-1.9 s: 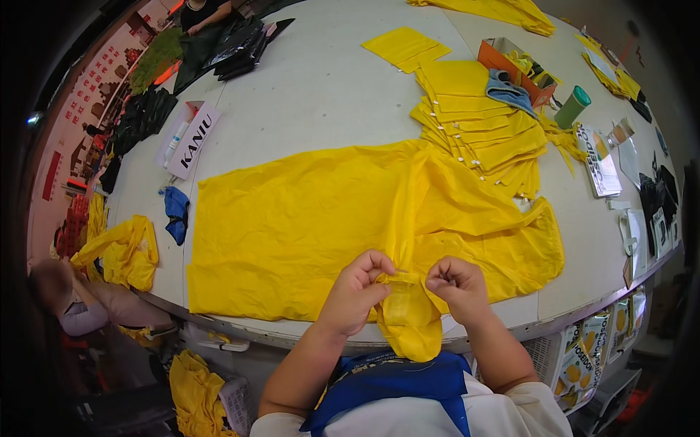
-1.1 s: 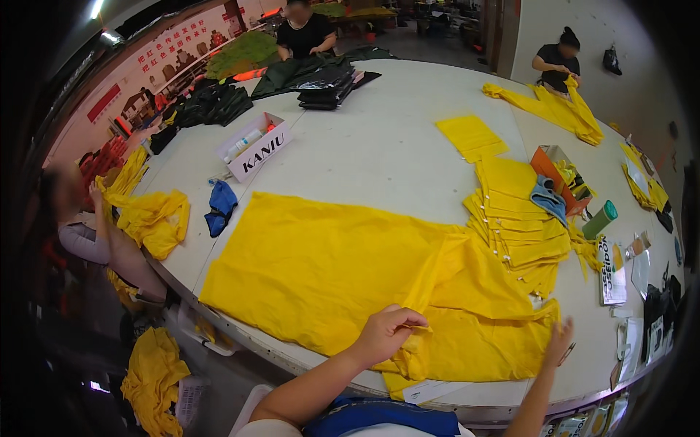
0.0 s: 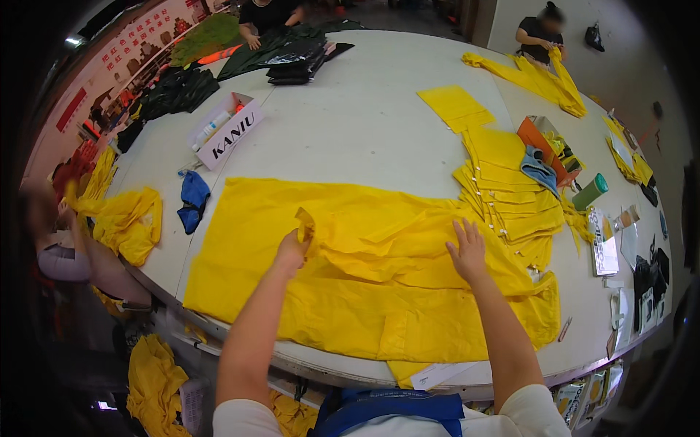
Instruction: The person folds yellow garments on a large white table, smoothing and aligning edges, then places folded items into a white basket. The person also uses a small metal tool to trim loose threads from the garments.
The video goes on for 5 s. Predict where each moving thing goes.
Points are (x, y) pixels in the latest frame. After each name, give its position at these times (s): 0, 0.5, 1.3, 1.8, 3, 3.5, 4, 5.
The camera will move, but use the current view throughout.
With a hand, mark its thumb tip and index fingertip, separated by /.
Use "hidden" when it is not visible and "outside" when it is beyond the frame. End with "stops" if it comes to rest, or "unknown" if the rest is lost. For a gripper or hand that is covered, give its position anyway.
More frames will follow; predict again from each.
yellow raincoat: (372, 271) (355, 270) (343, 263) (342, 270) (377, 317) (343, 312) (331, 309) (471, 312)
left hand: (313, 238)/(312, 237) (292, 218)/(296, 219) (296, 206)/(290, 192) (303, 200)/(303, 192) (318, 336)/(316, 309) (318, 330)/(314, 306) (220, 311)/(216, 304) (433, 372)/(455, 353)
right hand: (450, 243)/(457, 222) (461, 221)/(463, 214) (463, 212)/(468, 211) (473, 224)/(471, 213) (522, 290)/(523, 285) (380, 340)/(383, 312) (340, 361)/(345, 327) (556, 319)/(554, 314)

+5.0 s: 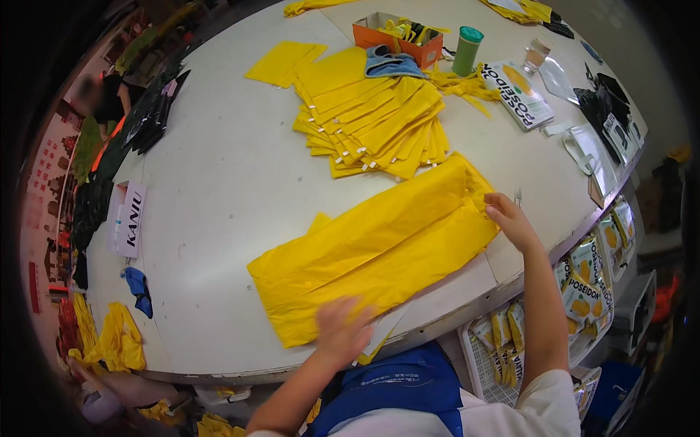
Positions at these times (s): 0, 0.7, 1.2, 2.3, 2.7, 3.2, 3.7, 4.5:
yellow raincoat: (377, 249) (372, 260) (380, 269) (391, 263) (401, 249) (395, 253) (382, 264) (448, 207)
left hand: (365, 332)/(365, 307) (284, 333)/(278, 313) (279, 268)/(281, 275) (361, 291)/(357, 262) (394, 271)/(407, 257) (394, 289)/(394, 262) (344, 304)/(327, 279) (463, 241)/(445, 216)
right hand: (488, 206)/(486, 200) (486, 210)/(481, 198) (491, 210)/(481, 197) (495, 218)/(499, 216) (494, 212)/(498, 216) (441, 233)/(442, 206) (424, 227)/(429, 195) (390, 252)/(377, 237)

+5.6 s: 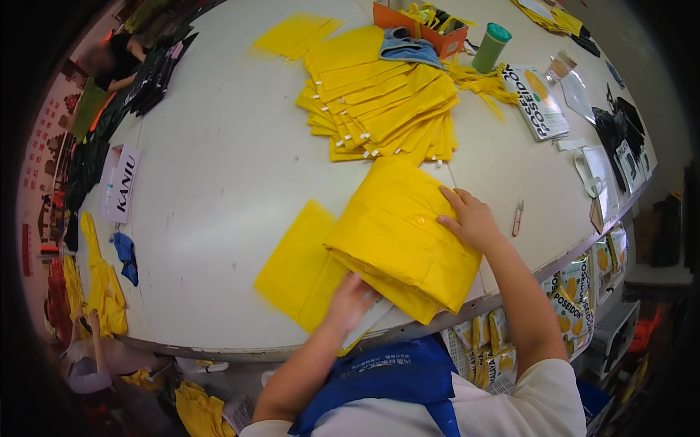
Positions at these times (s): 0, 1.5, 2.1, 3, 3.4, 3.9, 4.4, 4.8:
yellow raincoat: (405, 235) (413, 245) (397, 246) (401, 255) (404, 265) (408, 249) (407, 247) (404, 257)
yellow storage pouch: (303, 268) (303, 268) (303, 268) (314, 270) (316, 267) (323, 260) (324, 258) (322, 251)
white printed paper insert: (370, 320) (370, 320) (370, 320) (400, 288) (385, 300) (381, 293) (377, 283) (378, 280)
left hand: (366, 278)/(361, 258) (411, 290)/(413, 278) (402, 302)/(401, 288) (369, 327)/(368, 305) (349, 326)/(349, 308) (371, 336)/(354, 314) (370, 325)/(352, 303) (351, 313)/(342, 295)
right hand: (441, 220)/(447, 187) (451, 242)/(442, 227) (439, 257)/(428, 225) (424, 298)/(422, 268) (424, 300)/(420, 273) (419, 273)/(418, 248) (417, 273)/(414, 247) (420, 289)/(414, 266)

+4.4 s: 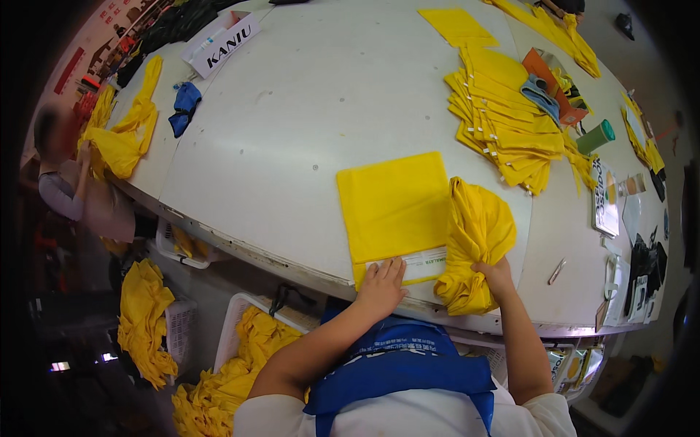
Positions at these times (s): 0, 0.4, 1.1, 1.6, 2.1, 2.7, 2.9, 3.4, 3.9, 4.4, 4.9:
yellow raincoat: (477, 240) (473, 246) (430, 263) (442, 261) (439, 305) (447, 266) (452, 258) (439, 276) (436, 284) (417, 293) (414, 289)
yellow storage pouch: (395, 213) (394, 206) (393, 190) (385, 202) (401, 208) (450, 187) (460, 189) (437, 205) (432, 207) (420, 217) (421, 219)
left hand: (405, 293)/(403, 264) (393, 274)/(397, 252) (373, 249)/(392, 232) (421, 268)/(433, 243) (450, 269)/(456, 264) (421, 258)/(417, 227) (422, 269)/(426, 243) (411, 250)/(412, 239) (423, 270)/(417, 238) (403, 281)/(405, 253) (401, 279)/(407, 259)
right hand: (475, 266)/(479, 245) (473, 280)/(475, 258) (452, 296)/(452, 270) (432, 286)/(442, 248) (437, 281)/(444, 247) (459, 250)/(479, 218) (469, 228)/(474, 208) (458, 233)/(462, 218) (442, 244)/(439, 225) (400, 248)/(402, 223) unknown

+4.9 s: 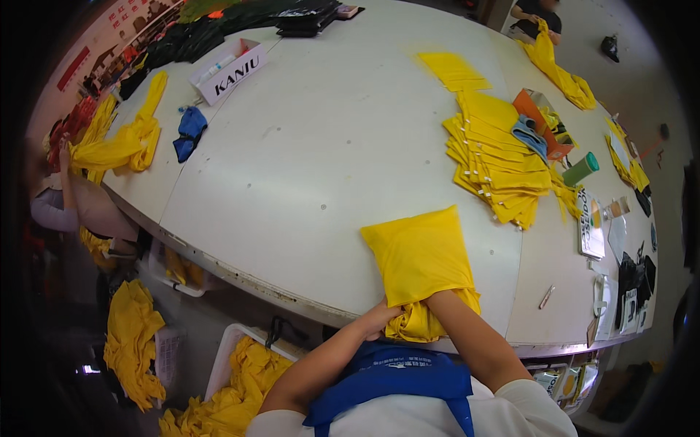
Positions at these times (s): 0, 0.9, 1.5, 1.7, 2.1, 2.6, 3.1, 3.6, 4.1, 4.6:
yellow raincoat: (416, 321) (416, 315) (420, 312) (421, 312) (424, 310) (392, 277) (411, 289) (427, 299) (436, 300) (435, 309)
yellow storage pouch: (420, 257) (419, 252) (425, 256) (426, 259) (438, 252) (438, 236) (451, 309) (462, 320) (467, 317) (468, 324)
left hand: (404, 312)/(408, 294) (404, 315)/(396, 292) (437, 301)/(445, 291) (451, 300)/(453, 298) (406, 305)/(390, 282) (382, 267)/(378, 254) (409, 276)/(395, 263) (420, 290)/(415, 288) (425, 290)/(423, 289) (426, 296)/(432, 292)

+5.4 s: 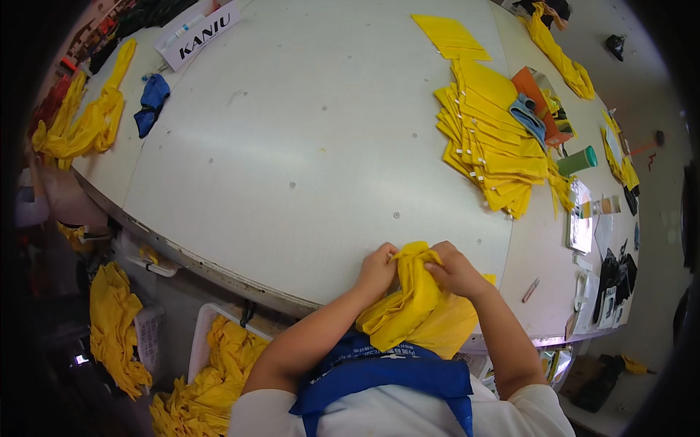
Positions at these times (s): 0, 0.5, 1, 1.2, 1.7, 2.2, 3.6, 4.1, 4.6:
yellow raincoat: (405, 300) (405, 303) (395, 291) (395, 281) (395, 284) hidden hidden hidden hidden
yellow storage pouch: (446, 319) (441, 307) (442, 284) (441, 287) (434, 283) (430, 280) (436, 282) (430, 286) (428, 287)
left hand: (399, 260)/(399, 258) (402, 260)/(402, 256) (373, 293)/(375, 288) (369, 298)/(366, 294) (370, 300)/(374, 294) (377, 302)/(373, 288) (418, 286)/(414, 280) (408, 281)/(403, 275) (398, 276)/(393, 274)
right hand: (426, 270)/(423, 259) (413, 251)/(430, 236) (390, 302)/(393, 279) (379, 297)/(386, 276) (381, 329)/(384, 304) (390, 312)/(383, 295) (407, 291)/(410, 267) (393, 337)/(394, 328) (391, 333)/(390, 328)

